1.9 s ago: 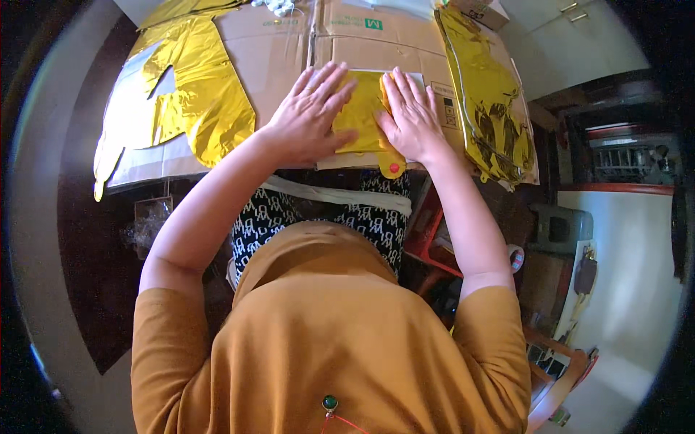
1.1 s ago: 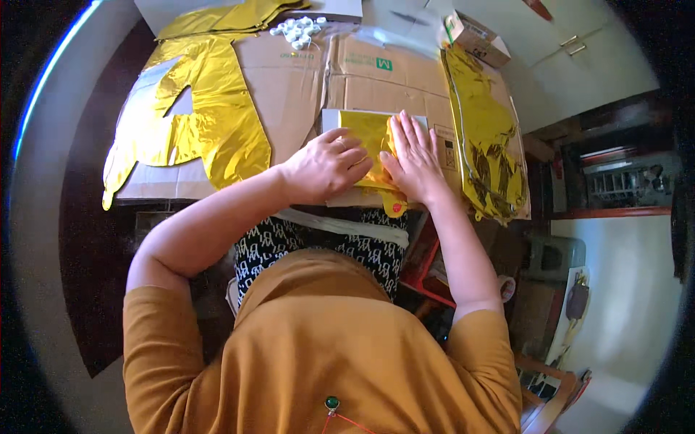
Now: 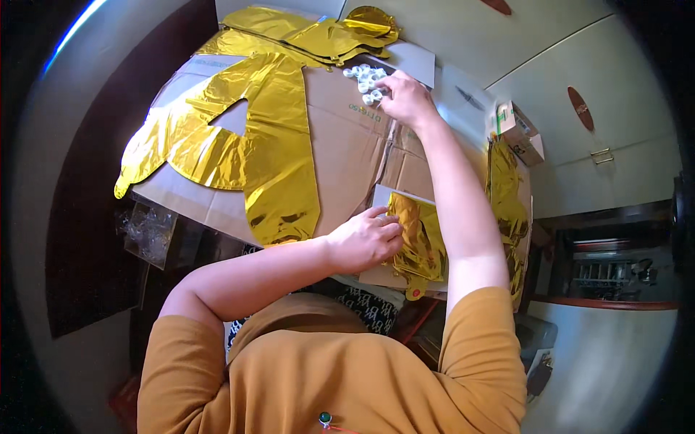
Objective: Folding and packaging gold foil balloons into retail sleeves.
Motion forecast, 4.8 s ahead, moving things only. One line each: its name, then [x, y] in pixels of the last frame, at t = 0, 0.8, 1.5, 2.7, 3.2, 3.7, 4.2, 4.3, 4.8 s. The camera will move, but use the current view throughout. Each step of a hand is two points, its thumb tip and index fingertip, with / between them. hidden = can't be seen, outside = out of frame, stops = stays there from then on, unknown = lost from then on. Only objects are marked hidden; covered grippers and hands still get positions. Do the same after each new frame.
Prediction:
folded gold foil balloon: [418, 239] [420, 243] [427, 247] [437, 227] [426, 243] [411, 249] [409, 249] [412, 258] [421, 230]
white backing card: [413, 242] [413, 242] [413, 242] [413, 242] [413, 242] [413, 242] [406, 253] [409, 262] [416, 233]
small white ribbon roll: [380, 86] [453, 271] [421, 224] hidden hidden hidden hidden hidden hidden
left hand: [383, 252]/[397, 239] [386, 240]/[400, 229] [415, 204]/[412, 194] [413, 200]/[413, 192] [388, 236]/[407, 231] [400, 248]/[417, 211] [388, 264]/[413, 208] [390, 263]/[412, 201] [405, 249]/[414, 195]
right hand: [384, 96]/[378, 89] [458, 269]/[455, 266] [420, 292]/[425, 268] [415, 242]/[426, 227] [439, 276]/[447, 260] [421, 234]/[441, 206] [414, 243]/[441, 212] unknown

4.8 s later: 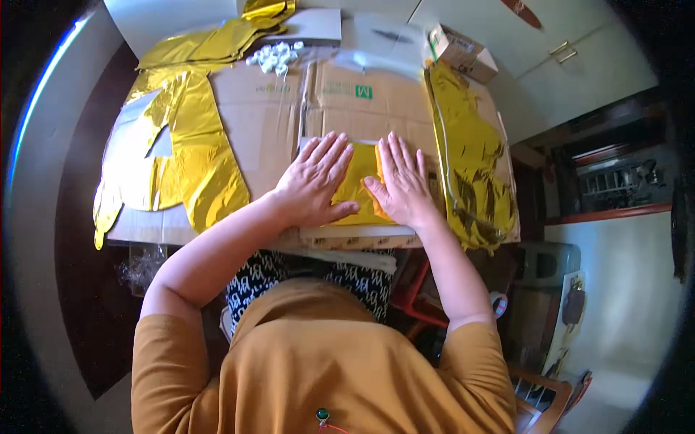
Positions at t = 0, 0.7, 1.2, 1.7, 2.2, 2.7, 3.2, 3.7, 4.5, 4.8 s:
folded gold foil balloon: [362, 182] [362, 182] [362, 182] [362, 182] [362, 182] [362, 182] [354, 182] [355, 208] [390, 240] [381, 259]
white backing card: [359, 187] [359, 187] [359, 187] [359, 187] [359, 187] [359, 187] [352, 187] [353, 211] [383, 239] [375, 265]
clear plastic retail sleeve: hidden [382, 56] [386, 37] [344, 98] [355, 110] [350, 110] [353, 107] [353, 114] [360, 144] [359, 157]
left hand: [354, 208]/[345, 149] [358, 208]/[350, 149] [341, 107]/[345, 73] [343, 136]/[333, 121] [335, 118]/[329, 117] [329, 121]/[328, 117] [328, 117]/[327, 114] [328, 133]/[328, 131] [334, 164]/[331, 161] [334, 175]/[335, 171]
right hand: [366, 181]/[385, 141] [391, 54]/[404, 57] [407, 25]/[410, 29] [358, 119]/[364, 121] [353, 170]/[358, 154] [353, 170]/[357, 154] [381, 169]/[391, 152] [416, 237]/[427, 232] [405, 265]/[400, 256] [417, 270]/[405, 267]

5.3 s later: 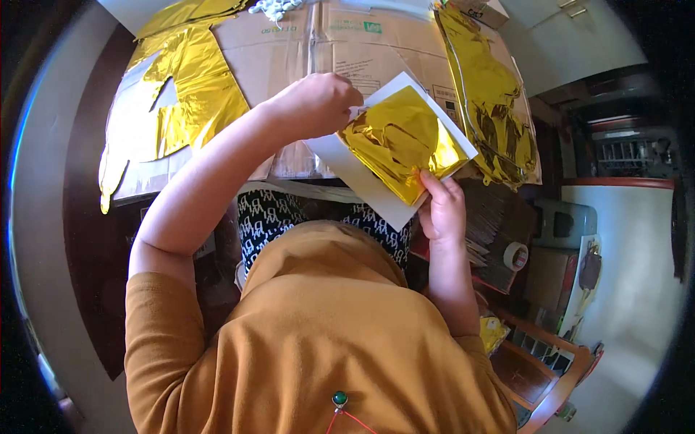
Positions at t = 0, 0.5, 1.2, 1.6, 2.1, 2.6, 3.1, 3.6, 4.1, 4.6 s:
folded gold foil balloon: [403, 144] [390, 148] [397, 137] [388, 142] [369, 149] [344, 232] [342, 228] [358, 158] [366, 136] [367, 128]
white backing card: [394, 150] [384, 150] [390, 139] [381, 144] [358, 149] [335, 228] [334, 222] [350, 157] [359, 136] [358, 129]
clear plastic retail sleeve: [364, 92] [360, 87] [366, 88] [374, 98] [355, 122] [336, 214] [338, 217] [352, 156] [360, 136] [359, 128]
left hand: [345, 111]/[355, 105] [339, 107]/[351, 98] [352, 96]/[368, 79] [358, 127]/[374, 99] [317, 132]/[325, 128] [270, 181]/[294, 179] [275, 265]/[285, 238] [313, 218]/[296, 159] [325, 189]/[312, 148] [350, 185]/[357, 120]
right hand: [424, 170]/[417, 159] [408, 176]/[403, 196] [414, 162]/[402, 178] [396, 171]/[387, 166] [381, 192]/[373, 179] [408, 173]/[391, 163] [389, 242]/[381, 235] [402, 205]/[418, 165] [408, 187]/[415, 163] [404, 179]/[412, 150]

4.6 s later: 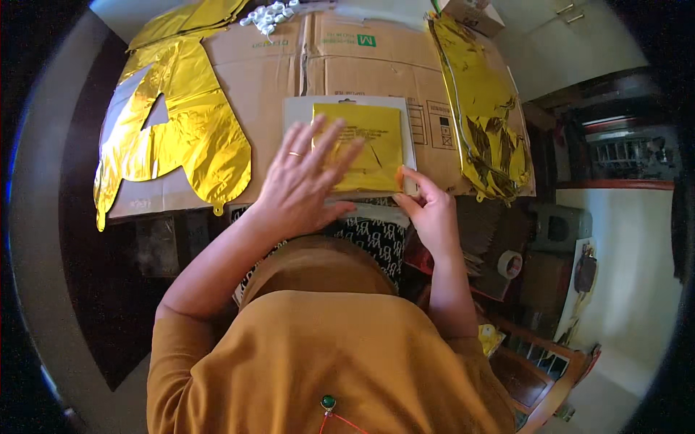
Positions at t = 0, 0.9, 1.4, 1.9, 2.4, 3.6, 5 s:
thin clear straw: hidden [343, 17] [415, 181] [412, 160] [409, 147] hidden hidden
clear adhesive liner strip: hidden hidden hidden hidden hidden [395, 214] [373, 243]
left hand: [343, 206]/[350, 141] [359, 195]/[375, 156] [348, 185]/[347, 167] [346, 179]/[348, 167] [347, 190]/[347, 174] [377, 215]/[399, 185] [377, 217]/[399, 186]
right hand: [397, 198]/[405, 168] [357, 26]/[356, 24] [415, 158]/[419, 151] [405, 184]/[410, 181] [407, 184]/[408, 168] [413, 212]/[421, 209] [384, 257]/[392, 255]

